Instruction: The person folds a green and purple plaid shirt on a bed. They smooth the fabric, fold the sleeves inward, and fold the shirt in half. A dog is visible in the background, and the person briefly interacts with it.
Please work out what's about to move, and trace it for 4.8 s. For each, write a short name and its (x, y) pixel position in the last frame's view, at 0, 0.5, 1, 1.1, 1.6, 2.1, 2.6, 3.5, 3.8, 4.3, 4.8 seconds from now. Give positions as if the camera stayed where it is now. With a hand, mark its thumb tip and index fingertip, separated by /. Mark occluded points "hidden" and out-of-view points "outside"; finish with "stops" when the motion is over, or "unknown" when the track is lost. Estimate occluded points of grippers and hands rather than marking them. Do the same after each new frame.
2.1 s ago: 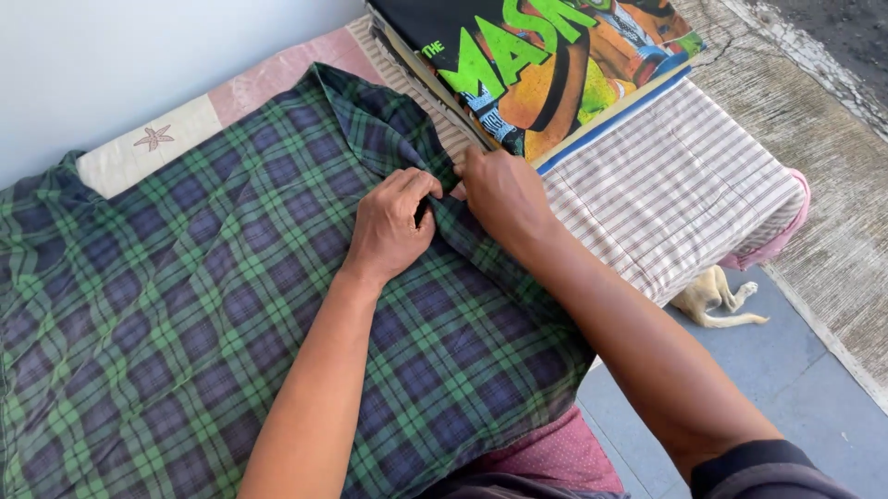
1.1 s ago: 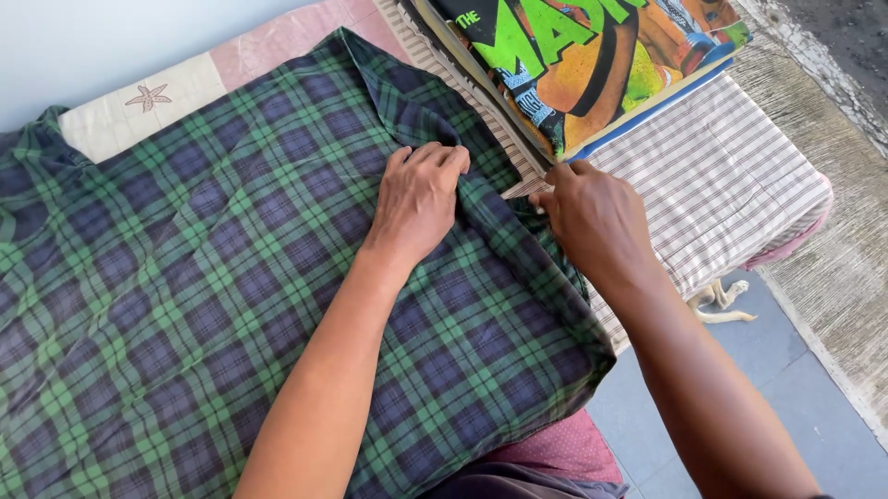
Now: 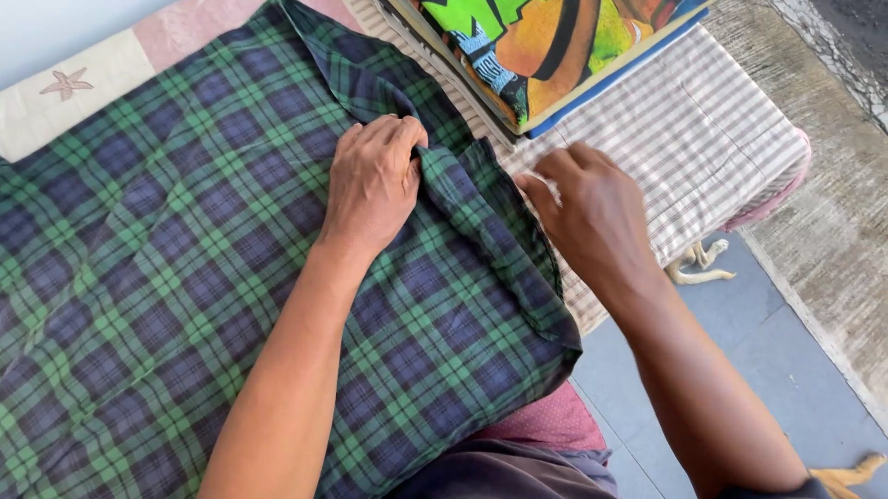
green and purple plaid shirt: (187, 284) (200, 293) (178, 296) (179, 279) (185, 272) (221, 349) (238, 308) (177, 306) (171, 305) (211, 316) (169, 330)
left hand: (407, 152)/(416, 143) (517, 159)/(440, 89) (432, 95)/(423, 47) (397, 75)/(374, 29) (393, 61)/(370, 16) (153, 292)/(111, 236) outside outside outside outside outside
right hand: (520, 179)/(538, 172) (556, 271)/(578, 222) (596, 273)/(575, 232) (598, 272)/(582, 222) (497, 283)/(509, 200) (412, 299)/(399, 230) (105, 138)/(74, 92) (209, 54)/(194, 26) (246, 22)/(259, 17) (130, 84)/(105, 46) outside

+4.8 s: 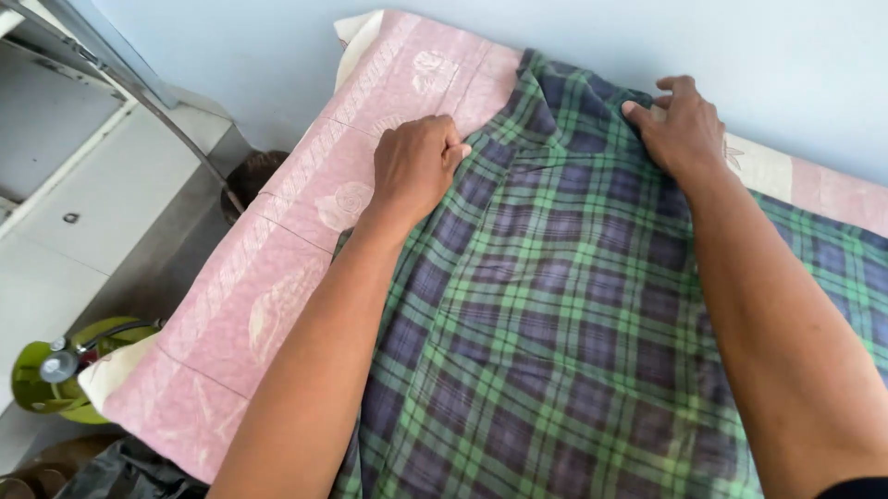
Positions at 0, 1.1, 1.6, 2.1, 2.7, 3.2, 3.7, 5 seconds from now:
green and purple plaid shirt: (604, 347) (591, 324) (591, 326) (592, 338) (606, 355) (597, 341) (590, 339) (636, 446)
left hand: (469, 141)/(447, 151) (463, 140)/(449, 150) (460, 138)/(444, 149) (461, 130)/(446, 146) (461, 132)/(445, 145) (466, 135)/(449, 152) (459, 140)/(446, 142) (325, 423)/(199, 338)
right hand: (630, 109)/(666, 89) (592, 72)/(577, 57) (611, 57)/(619, 58) (633, 94)/(641, 78) (668, 109)/(684, 110) (572, 79)/(572, 69) (607, 65)/(612, 67) outside/(377, 494)

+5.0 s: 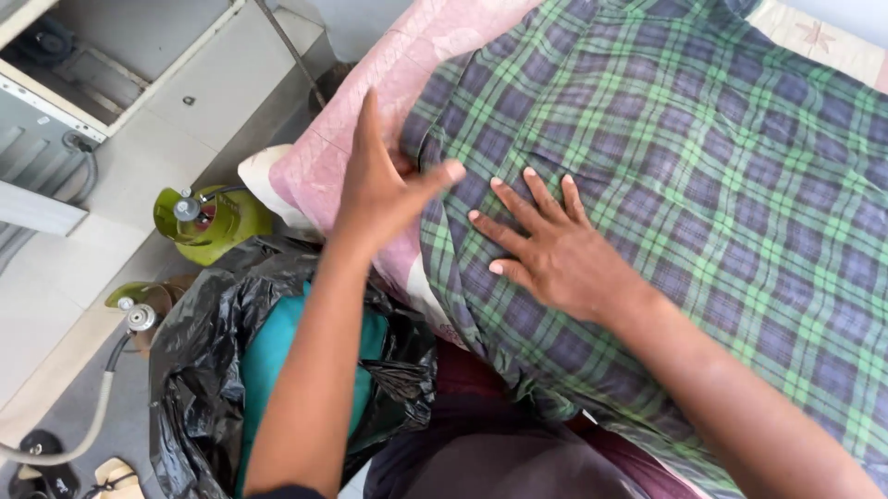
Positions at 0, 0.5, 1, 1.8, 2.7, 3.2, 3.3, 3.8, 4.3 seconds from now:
green and purple plaid shirt: (680, 194) (669, 218) (681, 269) (699, 273) (695, 253) (617, 222) (622, 231) (653, 231) (650, 220)
left hand: (442, 168)/(366, 84) (414, 218)/(350, 160) (451, 318)/(429, 244) (442, 275)/(406, 247) (675, 276)/(662, 202) (667, 263)/(643, 208) (668, 261)/(645, 210) (662, 296)/(647, 247) (641, 294)/(630, 295)
right hand: (491, 273)/(476, 218) (501, 281)/(486, 224) (586, 361)/(584, 291) (666, 350)/(703, 286) (873, 297)/outside outside outside outside (756, 58)/(778, 39)

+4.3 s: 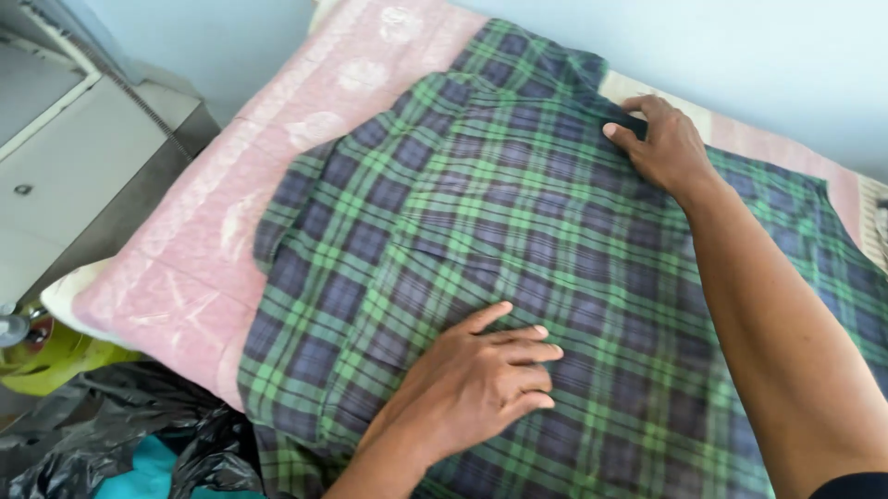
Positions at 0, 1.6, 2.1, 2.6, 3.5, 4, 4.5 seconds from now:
green and purple plaid shirt: (548, 298) (585, 295) (543, 267) (570, 281) (563, 311) stops
right hand: (614, 130)/(629, 112) (604, 56)/(600, 47) (464, 62)/(463, 50) (540, 53)/(551, 36) (733, 401)/(759, 349) outside (858, 469)/outside

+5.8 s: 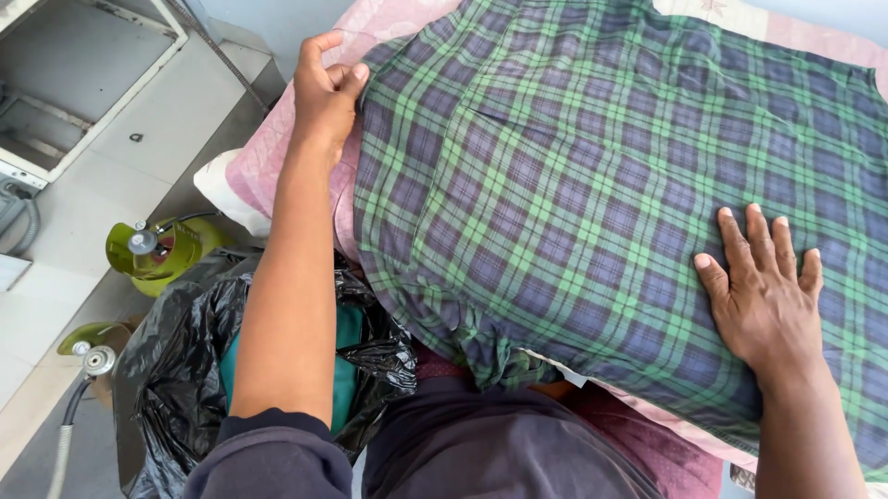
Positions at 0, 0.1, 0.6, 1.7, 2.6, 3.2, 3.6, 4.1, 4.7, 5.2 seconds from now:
green and purple plaid shirt: (617, 194) (619, 195) (609, 183) (609, 195) (628, 182) (628, 182) (628, 182) (589, 182) (586, 189) (592, 166)
left hand: (366, 70)/(342, 37) (373, 81)/(331, 40) (382, 160)/(344, 75) (384, 223)/(338, 146) (682, 379)/(711, 278) (728, 378)/(749, 277) (607, 139)/(588, 93) (647, 114)/(642, 65) (599, 72)/(579, 28) (466, 7)/(447, 7)
right hand: (700, 256)/(730, 211) (699, 257)/(728, 212) (533, 239)/(526, 181) (674, 281)/(699, 227) (860, 353)/outside outside (793, 168)/(815, 130) (785, 53)/(796, 46) (793, 44)/(808, 51) outside

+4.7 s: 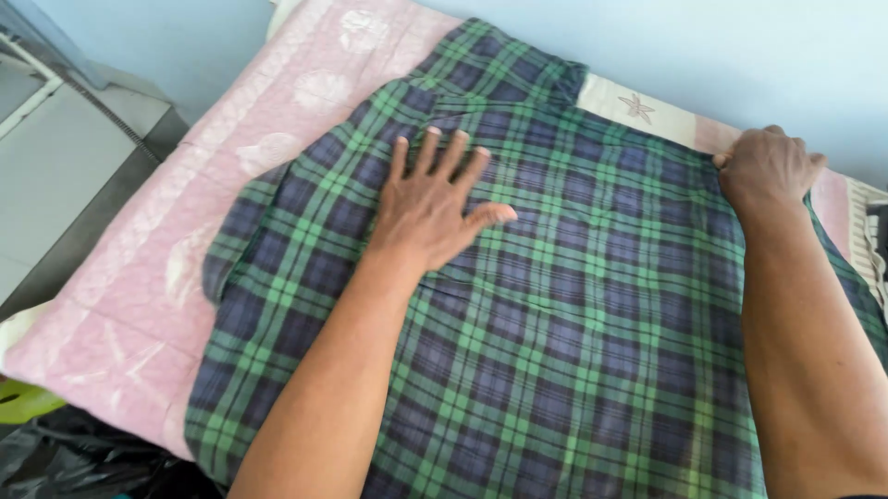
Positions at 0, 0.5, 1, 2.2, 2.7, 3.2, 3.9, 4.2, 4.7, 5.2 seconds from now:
green and purple plaid shirt: (513, 319) (514, 317) (500, 307) (515, 310) (497, 312) (497, 314) (513, 317) (512, 310) (519, 317) (522, 324)
left hand: (513, 221)/(490, 154) (350, 131)/(328, 127) (337, 123)/(322, 109) (359, 117)/(342, 109) (350, 118)/(334, 125) (351, 119)/(331, 125) (356, 120)/(333, 138) (343, 111)/(329, 130) (353, 115)/(335, 124) (347, 123)/(334, 134)
right hand: (714, 157)/(729, 164) (546, 114)/(575, 106) (559, 92)/(575, 88) unknown

